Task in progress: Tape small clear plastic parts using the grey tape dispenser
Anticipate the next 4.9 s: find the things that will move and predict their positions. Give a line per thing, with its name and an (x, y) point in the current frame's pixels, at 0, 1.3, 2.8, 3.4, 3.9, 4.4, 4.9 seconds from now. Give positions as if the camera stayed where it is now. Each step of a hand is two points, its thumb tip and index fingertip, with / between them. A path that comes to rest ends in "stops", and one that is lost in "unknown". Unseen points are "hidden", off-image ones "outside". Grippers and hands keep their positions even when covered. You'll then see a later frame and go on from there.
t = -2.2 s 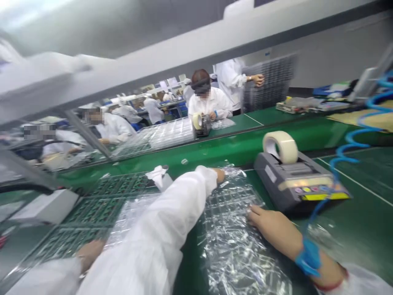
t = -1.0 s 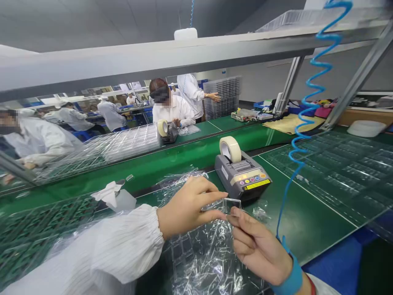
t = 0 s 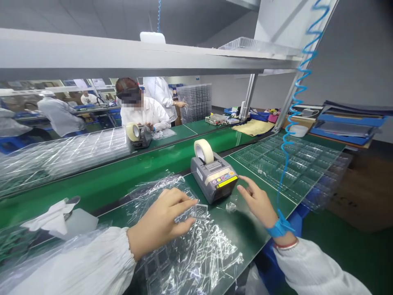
small clear plastic part: (201, 211) (202, 211) (200, 211) (201, 213) (203, 212) (204, 193) (145, 168)
left hand: (192, 216)/(199, 201) (196, 220)/(197, 205) (196, 220)/(196, 205) (197, 222)/(198, 206) (198, 220)/(204, 201) (201, 197)/(194, 196) (138, 174)/(134, 173)
right hand: (237, 185)/(235, 177) (210, 209)/(210, 218) (207, 210)/(210, 221) (214, 222)/(217, 214) (211, 219)/(206, 208) (206, 204)/(204, 191) (189, 228)/(189, 228)

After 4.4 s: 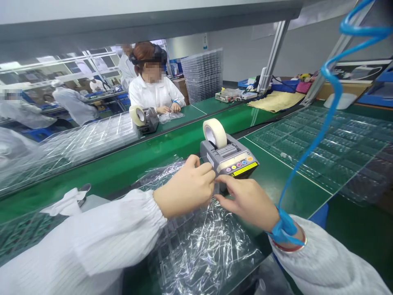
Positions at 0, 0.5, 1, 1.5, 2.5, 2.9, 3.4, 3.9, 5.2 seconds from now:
small clear plastic part: (217, 187) (139, 159) (94, 169) stops
piece of clear tape: hidden hidden hidden hidden hidden hidden (245, 179) (248, 189) (225, 199)
left hand: (213, 189)/(204, 188) (146, 161)/(142, 159) unknown
right hand: (219, 196)/(216, 182) (201, 217)/(201, 216) (202, 211)/(198, 218) (202, 210)/(197, 216) (255, 171)/(252, 157) (256, 174)/(253, 162) (248, 176)/(249, 180) (242, 191)/(245, 202) (232, 196)/(240, 202)

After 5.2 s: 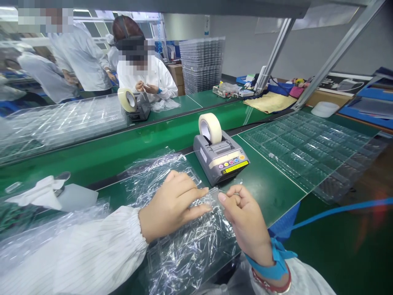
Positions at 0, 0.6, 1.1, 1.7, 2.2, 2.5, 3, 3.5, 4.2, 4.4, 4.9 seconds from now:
small clear plastic part: (213, 197) (215, 205) (209, 195) (138, 150) (121, 153) stops
left hand: (210, 209)/(207, 193) (211, 217)/(211, 199) (203, 192)/(198, 181) (156, 147)/(155, 143) (161, 180)/(159, 176) (165, 178)/(163, 175) (195, 212)/(203, 190) (190, 216)/(195, 204) (197, 212)/(196, 204) (194, 216)/(193, 208) (194, 212)/(194, 205)
right hand: (222, 193)/(229, 199) (219, 213)/(215, 195) (214, 204)/(211, 184) (188, 219)/(186, 215) (178, 211)/(174, 216) (178, 219)/(174, 226) (211, 208)/(213, 216) (237, 177)/(235, 165) (244, 173)/(239, 173) (238, 173)/(236, 177) (239, 177)/(237, 179)

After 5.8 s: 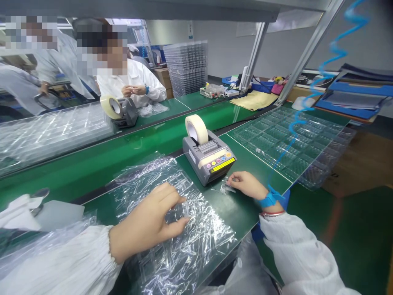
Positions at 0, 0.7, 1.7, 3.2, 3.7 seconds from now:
small clear plastic part: (188, 210) (190, 214) (182, 243) (184, 241) (189, 229)
piece of clear tape: (226, 184) (228, 187) (201, 224) hidden hidden
left hand: (183, 216)/(183, 207) (187, 220)/(185, 210) (196, 245)/(191, 228) (193, 240)/(191, 229) (199, 227)/(185, 222)
right hand: (227, 182)/(229, 186) (231, 187)/(234, 182) (212, 222)/(212, 217) (202, 242)/(200, 218) (206, 218)/(202, 212)

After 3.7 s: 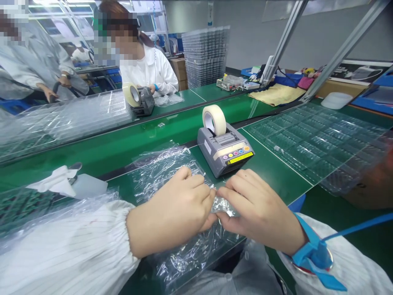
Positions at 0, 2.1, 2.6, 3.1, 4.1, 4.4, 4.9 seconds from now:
small clear plastic part: (220, 206) (92, 155) (92, 155) (92, 155) hidden hidden hidden
small clear plastic part: hidden hidden hidden (213, 203) (217, 198) (214, 199) (216, 196)
piece of clear tape: hidden hidden hidden hidden hidden (237, 168) (240, 183)
right hand: (223, 204)/(219, 198) (180, 236)/(184, 245) (182, 247)/(181, 255) (220, 202)/(221, 208) (252, 162)/(248, 159) (242, 165)/(240, 168) (241, 186)/(241, 196)

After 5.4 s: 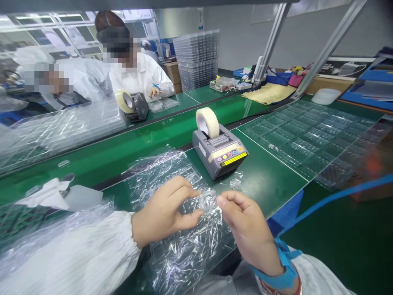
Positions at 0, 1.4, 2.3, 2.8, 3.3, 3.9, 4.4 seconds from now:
small clear plastic part: (208, 202) (210, 208) (113, 182) (75, 172) (75, 172) (75, 172) hidden
left hand: (199, 210)/(200, 196) (205, 221)/(205, 195) unknown
right hand: (218, 197)/(218, 206) (213, 212)/(209, 200) (195, 214)/(194, 215) (182, 221)/(174, 233) (170, 237)/(172, 248) (210, 206)/(210, 208) (247, 158)/(238, 150)

